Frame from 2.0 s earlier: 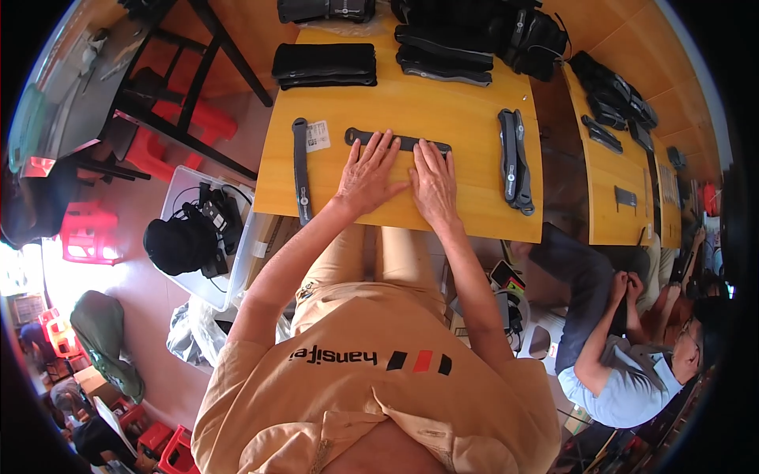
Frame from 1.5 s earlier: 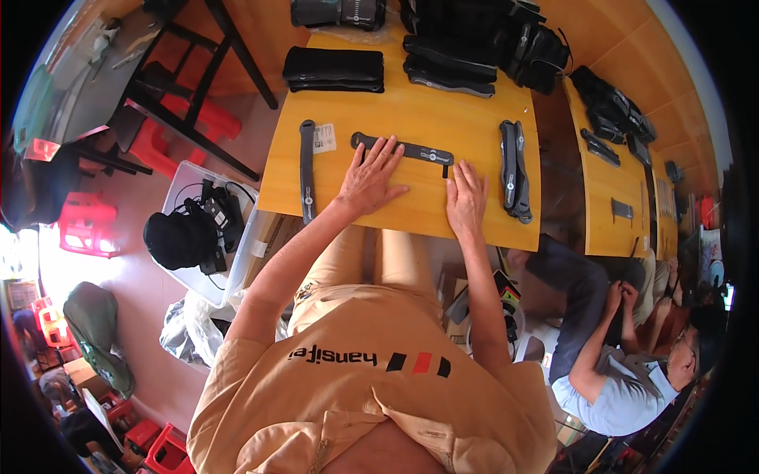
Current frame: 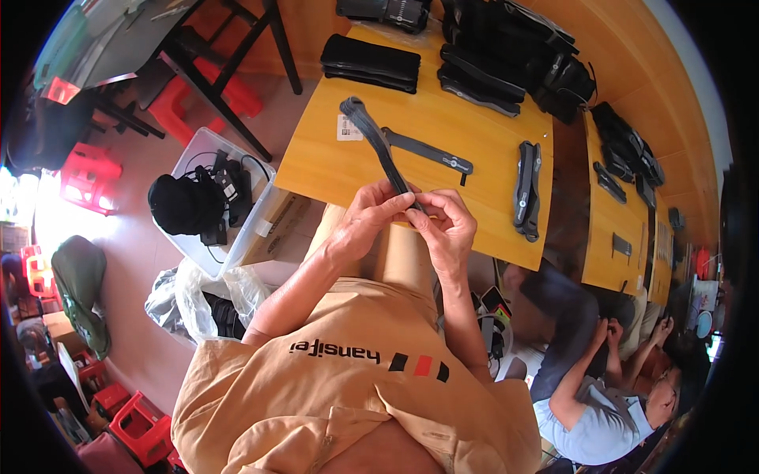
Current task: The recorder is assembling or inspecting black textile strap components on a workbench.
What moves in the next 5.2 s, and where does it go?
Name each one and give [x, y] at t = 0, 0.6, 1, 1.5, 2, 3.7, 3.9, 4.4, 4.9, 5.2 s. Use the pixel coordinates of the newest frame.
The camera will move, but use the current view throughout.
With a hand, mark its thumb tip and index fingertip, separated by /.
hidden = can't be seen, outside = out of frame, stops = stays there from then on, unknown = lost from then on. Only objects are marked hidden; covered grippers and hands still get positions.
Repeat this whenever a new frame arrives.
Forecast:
bundle of gray straps: [382, 148] [390, 156] [390, 155] [386, 150] [387, 148] [371, 151] [376, 152] [382, 154] [418, 168] [416, 182]
left hand: [408, 189]/[417, 192] [408, 189]/[418, 193] [415, 195]/[418, 197] [416, 195]/[418, 193] [423, 215]/[419, 190] [408, 212]/[407, 192] [407, 216]/[409, 196] [408, 223]/[416, 207] [400, 216]/[411, 223] [412, 218]/[410, 237]
right hand: [412, 212]/[419, 195] [436, 221]/[435, 212] [432, 226]/[431, 215] [435, 221]/[434, 212] [433, 220]/[434, 209] [421, 216]/[420, 208] [420, 220]/[420, 210] [422, 216]/[419, 208] [408, 227]/[412, 205] [422, 218]/[420, 209]

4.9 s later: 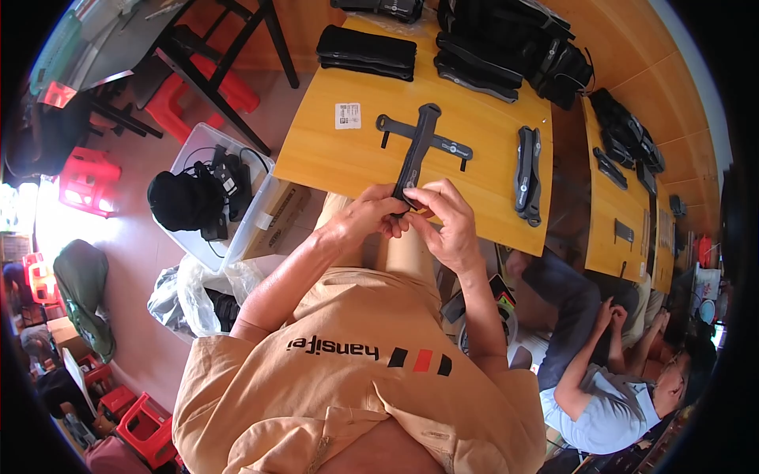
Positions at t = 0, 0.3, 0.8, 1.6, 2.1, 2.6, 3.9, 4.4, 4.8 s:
bundle of gray straps: [416, 154] [415, 168] [438, 176] [446, 189] [437, 235] [323, 137] [326, 128] stops
gray strap with white logo: hidden hidden [444, 192] [456, 194] [546, 149] [524, 161] [421, 171] [418, 150] [418, 148]
left hand: [400, 202]/[411, 209] [412, 203]/[411, 222] [429, 209]/[426, 230] [450, 213]/[440, 240] [401, 271]/[379, 289] [319, 154]/[318, 180] [387, 163]/[382, 165] [385, 138]/[379, 137] [381, 135]/[373, 132]
right hand: [409, 213]/[412, 190] [422, 203]/[420, 194] [457, 179]/[451, 186] [476, 176]/[468, 179] [597, 133]/[590, 131] [573, 146]/[557, 146] [468, 187]/[467, 186] [465, 165]/[468, 167] [463, 162]/[465, 163]

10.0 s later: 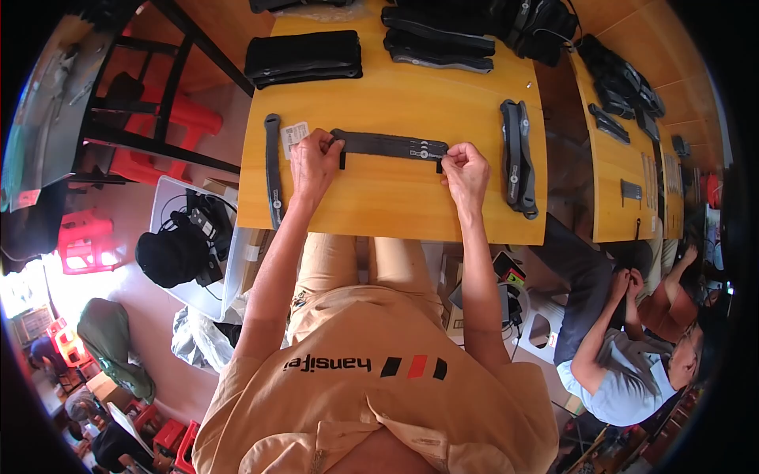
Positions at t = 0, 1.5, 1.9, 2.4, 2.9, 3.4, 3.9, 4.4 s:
bundle of gray straps: [273, 169] [273, 169] [273, 169] [273, 169] [273, 169] [276, 166] [294, 181] [294, 197]
left hand: [339, 142]/[329, 142] [330, 140]/[318, 128] [411, 176]/[401, 136] [387, 175]/[373, 132] [376, 174]/[353, 128] [282, 193]/[262, 186] [298, 199]/[325, 191] [325, 228]/[346, 203]
right hand: [445, 156]/[447, 155] [459, 153]/[458, 153] [456, 161]/[458, 148] [418, 174]/[432, 141] [424, 173]/[442, 142] [453, 165]/[457, 154] [342, 246]/[336, 231] [358, 249]/[353, 241]

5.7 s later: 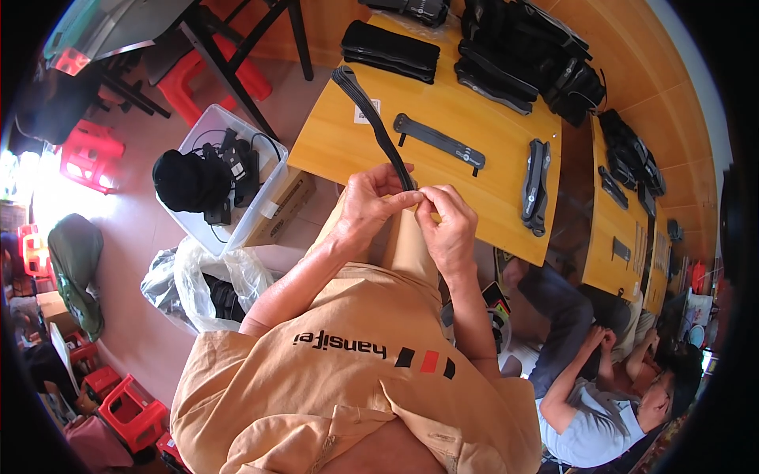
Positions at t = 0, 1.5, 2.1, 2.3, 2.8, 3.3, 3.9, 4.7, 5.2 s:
bundle of gray straps: [382, 134] [382, 141] [378, 157] [383, 155] [395, 163] [428, 185] [451, 190] [407, 218] [346, 131]
gray strap with white logo: hidden hidden hidden hidden hidden [435, 194] [459, 185] [581, 145] [524, 165]
left hand: [417, 193]/[411, 172] [410, 204]/[414, 181] [403, 210]/[410, 196] [405, 209]/[412, 196] [410, 228]/[418, 213] [419, 253]/[430, 240] [442, 209]/[454, 214] [366, 236]/[370, 250] [341, 152]/[334, 146]
right hand: [426, 198]/[425, 189] [421, 202]/[419, 194] [416, 203]/[416, 190] [412, 214]/[409, 192] [414, 214]/[414, 211] [443, 177]/[440, 175] [474, 168]/[469, 163] [620, 139]/[617, 133] [578, 164]/[569, 158]

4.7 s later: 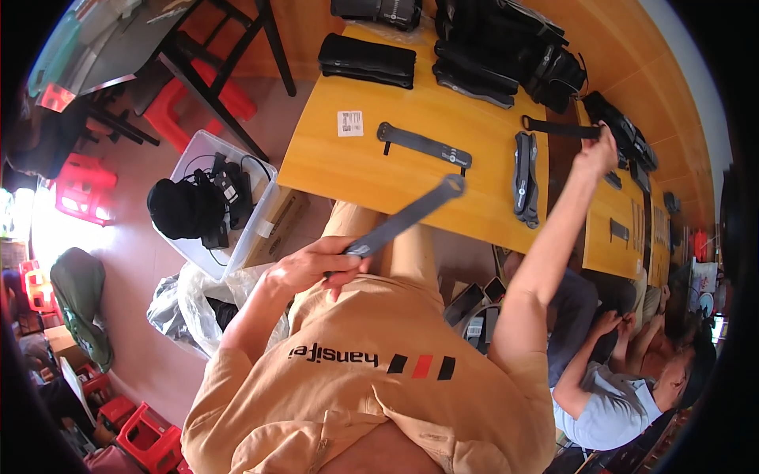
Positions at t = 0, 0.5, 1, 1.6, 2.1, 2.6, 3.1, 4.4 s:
bundle of gray straps: [394, 226] [328, 147] stops
gray strap with white logo: [562, 129] [506, 158] [463, 189] [418, 186] [414, 160] [414, 158] [412, 155] [422, 158]
left hand: [356, 248]/[363, 261] [325, 168]/[318, 162] [338, 169]/[323, 153] [392, 179]/[386, 179] [377, 146]/[378, 147] [374, 140]/[374, 141] [377, 142]/[376, 142] [432, 159]/[429, 151]
right hand: [600, 118]/[597, 113] [560, 150]/[550, 145] [499, 199]/[498, 187] [465, 194]/[463, 190] [460, 172]/[461, 174] [463, 172]/[466, 170] [447, 182]/[454, 178] [392, 225]/[391, 217]

